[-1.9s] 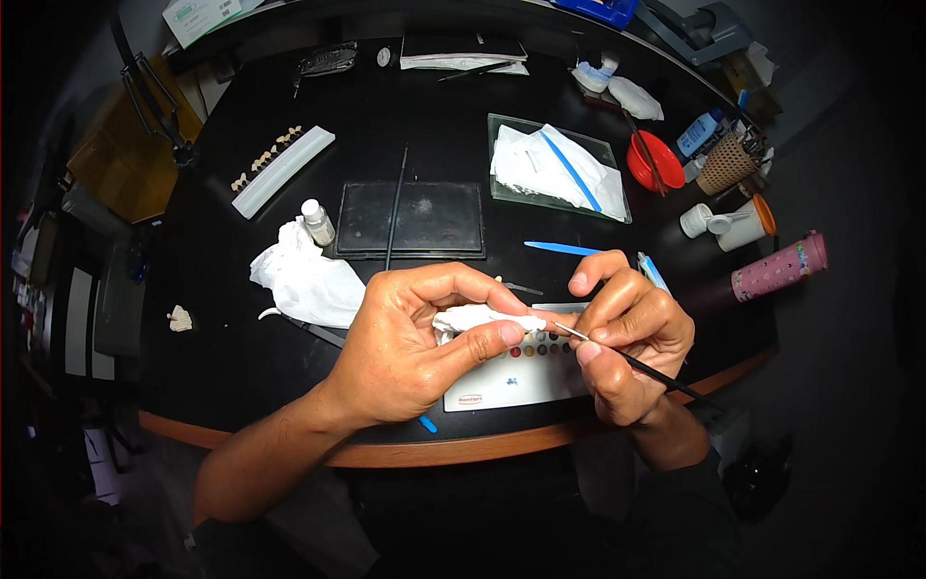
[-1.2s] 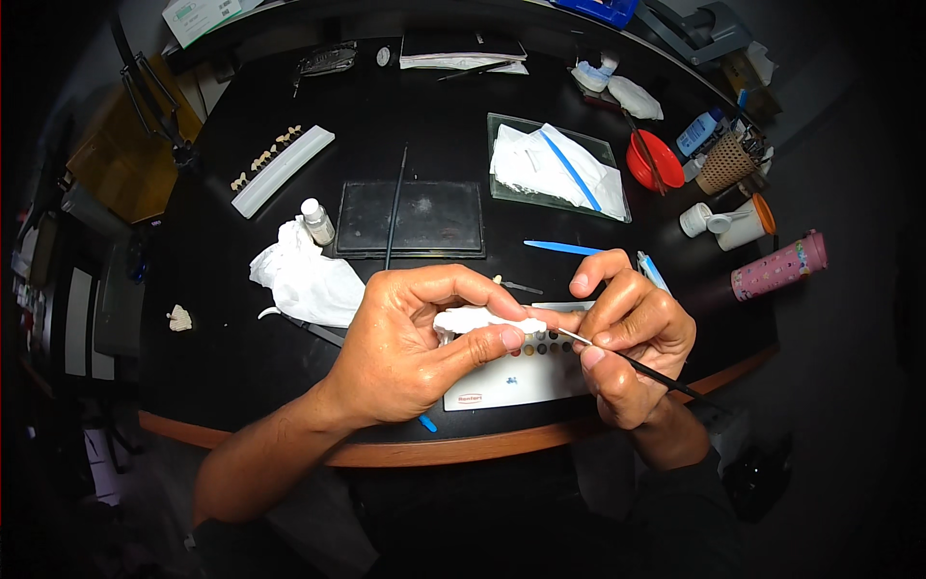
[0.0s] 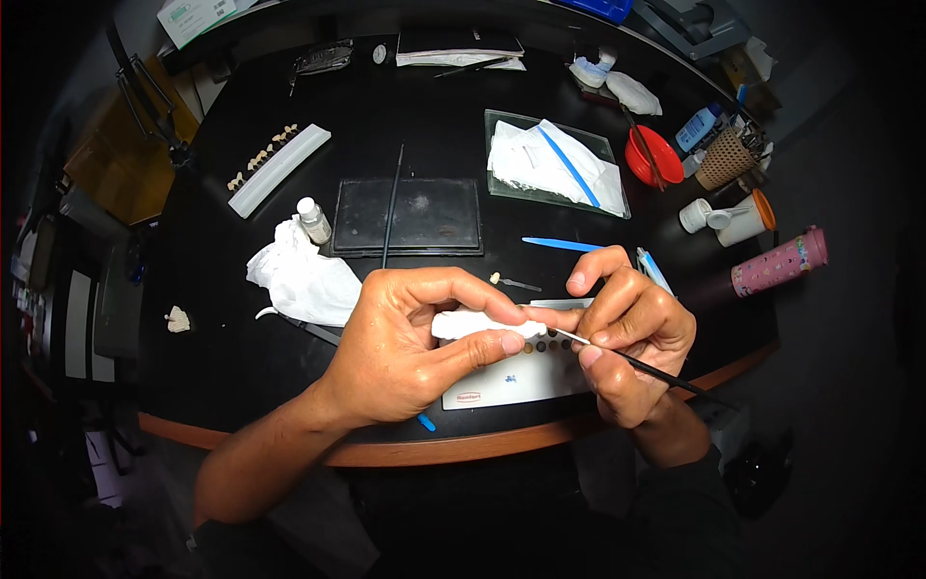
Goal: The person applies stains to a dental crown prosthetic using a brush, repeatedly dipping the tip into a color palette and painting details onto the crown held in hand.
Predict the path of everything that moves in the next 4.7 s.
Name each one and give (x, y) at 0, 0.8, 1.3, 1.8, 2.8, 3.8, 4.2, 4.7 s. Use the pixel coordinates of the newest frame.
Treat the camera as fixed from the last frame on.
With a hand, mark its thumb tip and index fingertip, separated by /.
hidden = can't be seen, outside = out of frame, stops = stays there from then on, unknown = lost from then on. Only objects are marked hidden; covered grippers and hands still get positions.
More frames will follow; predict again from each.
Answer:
thin black-handled stain brush: (635, 363) (623, 346) (623, 351) (625, 353) (657, 342) (655, 354) (663, 360) (647, 392)
dental crown on white tissue-wrapped holder: (489, 324) (481, 297) (479, 296) (477, 291) (473, 281) (433, 247) stops
left hand: (513, 347)/(513, 325) (497, 295)/(510, 289) (496, 295)/(510, 289) unknown
right hand: (587, 343)/(598, 347) (569, 322)/(590, 320) (565, 327)/(587, 326) (568, 327)/(591, 323) (610, 304)/(635, 293) (610, 341)/(611, 337) (624, 342)/(625, 340) (614, 371)/(619, 366)

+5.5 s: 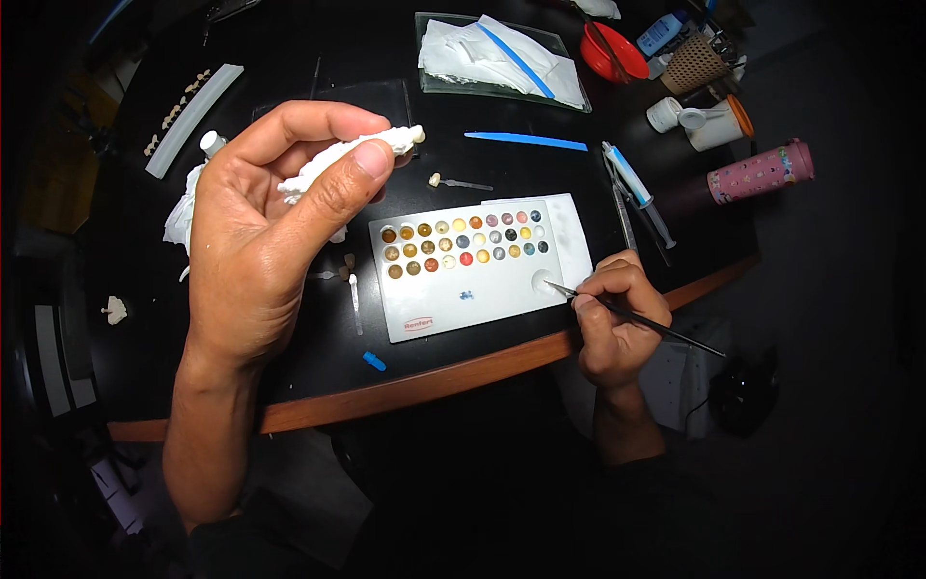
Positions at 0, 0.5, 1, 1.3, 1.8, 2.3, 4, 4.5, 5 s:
thin black-handled stain brush: (637, 318) (642, 250) (624, 228) (626, 245) (625, 249) (629, 247) (616, 259) (618, 258) (615, 268)
dental crown on white tissue-wrapped holder: (350, 151) (386, 192) (405, 204) (410, 207) stops
left hand: (380, 157)/(383, 134) (427, 204)/(421, 167) (435, 218)/(440, 197) (437, 222)/(446, 201) stops
right hand: (586, 296)/(589, 296) (593, 238)/(616, 223) (547, 211)/(574, 208) (547, 220)/(576, 223) (543, 223)/(572, 232) (553, 224)/(582, 225) (549, 239)/(565, 236) (547, 235)/(562, 238) (537, 241)/(564, 246)

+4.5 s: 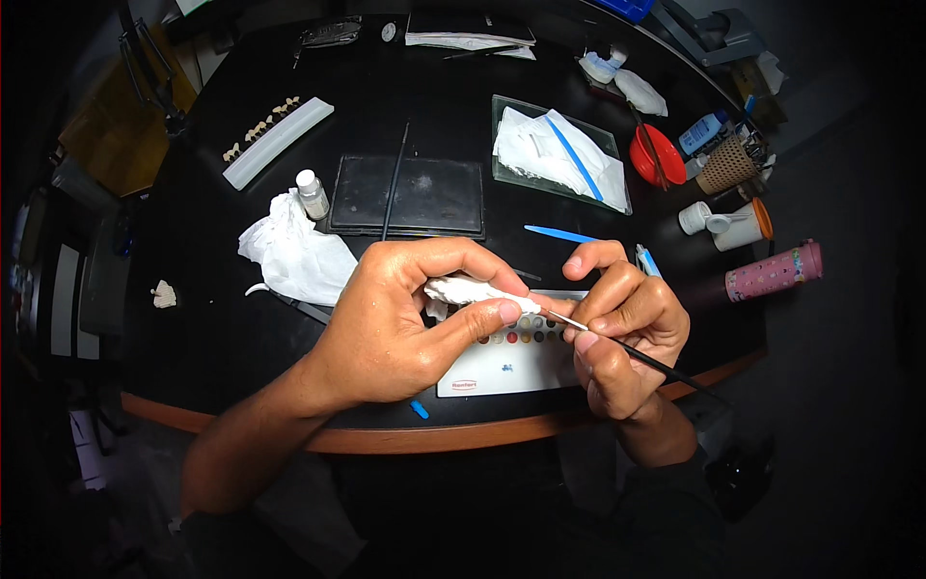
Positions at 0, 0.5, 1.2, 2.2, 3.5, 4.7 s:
thin black-handled stain brush: (635, 353) (632, 360) (628, 371) (611, 363) (604, 320) (608, 336)
dental crown on white tissue-wrapped holder: (482, 292) (481, 293) (480, 292) (473, 281) (477, 270) (482, 285)
left hand: (506, 311)/(511, 294) (506, 309)/(512, 296) (505, 310)/(511, 297) (496, 279)/(513, 274) (487, 246)/(494, 278) (497, 290)/(491, 278)
right hand: (585, 330)/(596, 334) (576, 333)/(596, 340) (575, 337)/(590, 342) (551, 329)/(574, 332) (563, 292)/(582, 290) (556, 305)/(583, 309)

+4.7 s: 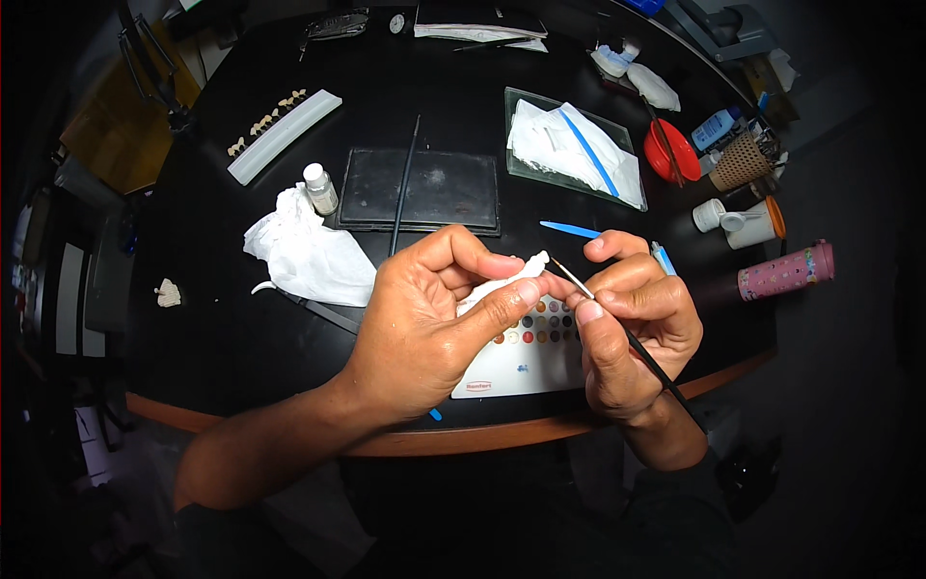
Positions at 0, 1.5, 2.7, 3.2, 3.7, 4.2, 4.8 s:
thin black-handled stain brush: (631, 339) (592, 269) (622, 263) (622, 273) stops
dental crown on white tissue-wrapped holder: (501, 284) (455, 199) (489, 246) (495, 252) stops
tooth shade tab with metal stem: (549, 270) (549, 270) (537, 235) (537, 239) stops
left hand: (517, 289)/(510, 277) (448, 225)/(433, 207) (480, 261)/(473, 253) (490, 269)/(478, 261) (486, 268)/(477, 257) (487, 265)/(479, 257) (489, 271)/(475, 264)
right hand: (578, 306)/(607, 310) (562, 247)/(567, 253) (536, 241)/(574, 248) (542, 250)/(580, 260) (539, 252)/(576, 267) (541, 249)/(584, 272) (541, 253)/(587, 274)

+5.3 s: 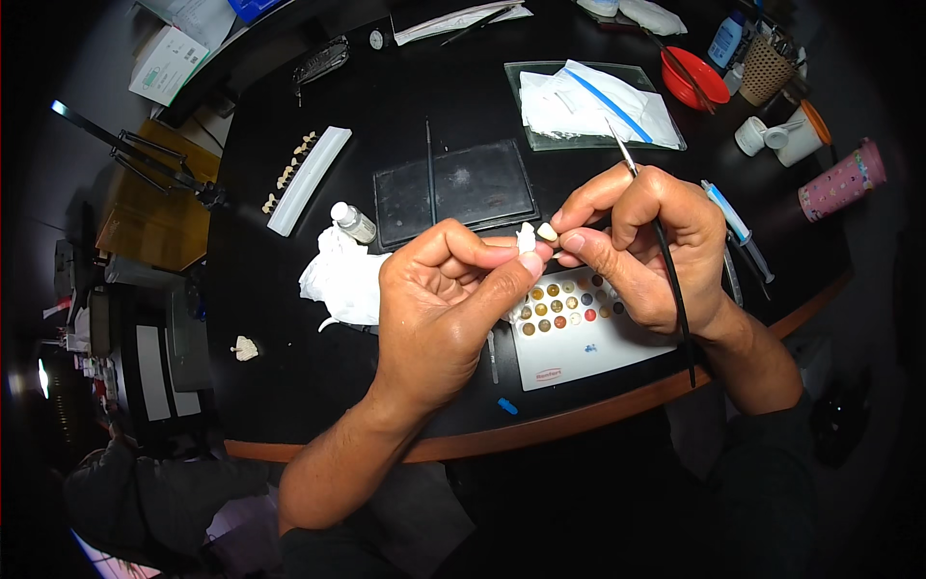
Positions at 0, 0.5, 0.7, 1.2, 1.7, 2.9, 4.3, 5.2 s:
thin black-handled stain brush: (663, 240) (664, 241) (664, 241) (664, 242) (664, 242) (673, 240) (670, 403) (669, 402)
dental crown on white tissue-wrapped holder: (525, 243) (525, 239) (528, 242) (529, 245) (528, 245) (519, 237) (500, 221) (503, 222)
tooth shade tab with metal stem: (553, 234) (553, 235) (554, 234) (554, 236) (554, 237) (564, 227) (594, 237) (594, 237)
left hand: (523, 262)/(507, 263) (521, 260)/(510, 260) (524, 263)/(507, 264) (530, 268)/(508, 269) (528, 267)/(510, 268) (516, 259)/(498, 256) (500, 248)/(483, 248) (502, 250)/(485, 250)
right hand: (574, 235)/(626, 248) (573, 235)/(627, 245) (576, 235)/(627, 248) (574, 236)/(626, 248) (575, 237)/(627, 250) (584, 221)/(624, 233) (632, 371)/(629, 373) (632, 374)/(627, 373)

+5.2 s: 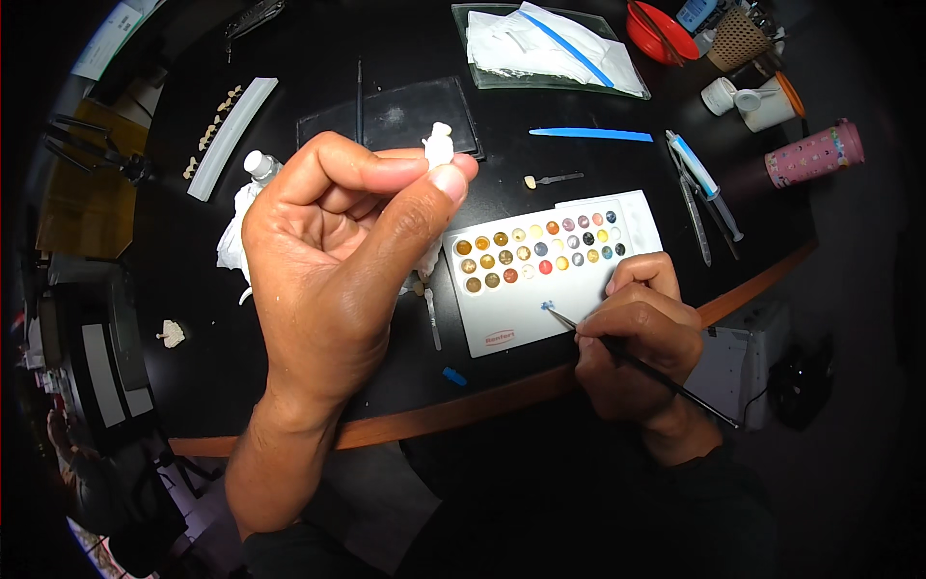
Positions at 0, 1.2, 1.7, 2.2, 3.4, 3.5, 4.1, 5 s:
thin black-handled stain brush: (642, 368) (643, 369) (642, 369) (642, 367) (643, 370) (643, 369) (698, 327) (682, 263)
dental crown on white tissue-wrapped holder: (438, 149) hidden hidden hidden hidden hidden (452, 174) (467, 218)
right hand: (598, 335)/(593, 334) (594, 333)/(595, 339) (594, 334)/(594, 341) (594, 332)/(595, 337) (597, 338)/(594, 339) (597, 336)/(594, 338) (639, 305)/(641, 287) (591, 225)/(626, 222)

